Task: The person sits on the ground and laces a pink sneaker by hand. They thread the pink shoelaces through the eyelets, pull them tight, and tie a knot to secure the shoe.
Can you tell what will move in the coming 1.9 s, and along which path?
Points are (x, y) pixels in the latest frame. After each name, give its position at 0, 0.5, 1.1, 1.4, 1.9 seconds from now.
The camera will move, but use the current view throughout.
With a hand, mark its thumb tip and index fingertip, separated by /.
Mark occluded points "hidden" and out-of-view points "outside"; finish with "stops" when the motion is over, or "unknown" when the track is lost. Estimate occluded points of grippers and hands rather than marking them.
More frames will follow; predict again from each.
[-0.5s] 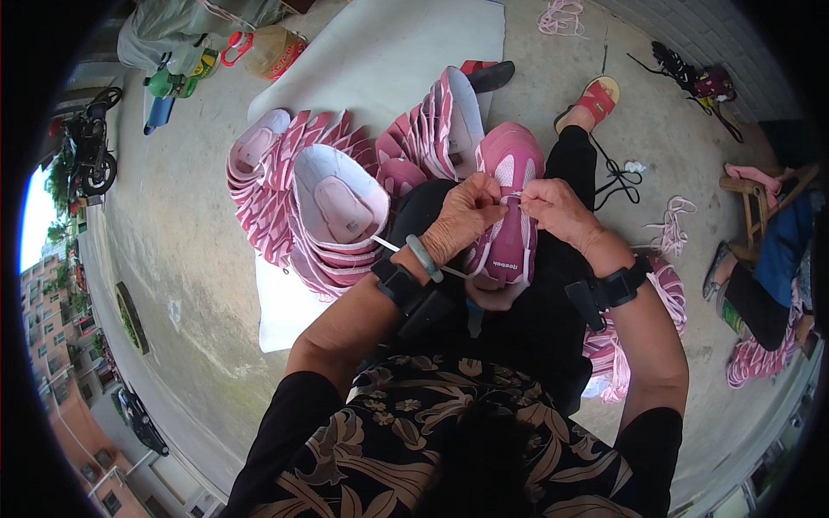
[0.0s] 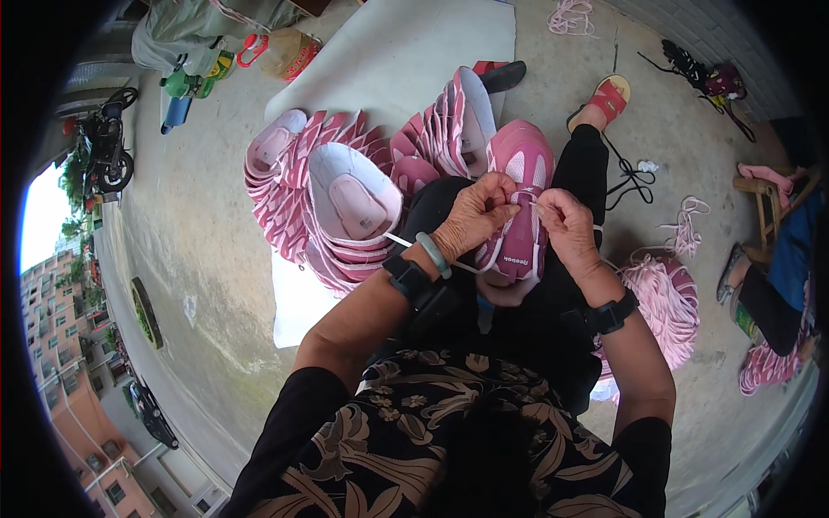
pink shoelace: (526, 202) (522, 188) (518, 199) (525, 199) (522, 234)
pink sneaker: (517, 210) (517, 208) (514, 208) (514, 208) (501, 258)
left hand: (515, 211)/(515, 196) (516, 195)/(508, 188) (464, 207)/(466, 185) (436, 183)/(442, 174) (138, 48)/(139, 44)
right hand: (538, 208)/(545, 202) (530, 198)/(534, 194) (561, 211)/(553, 190) (626, 230)/(617, 215) unknown

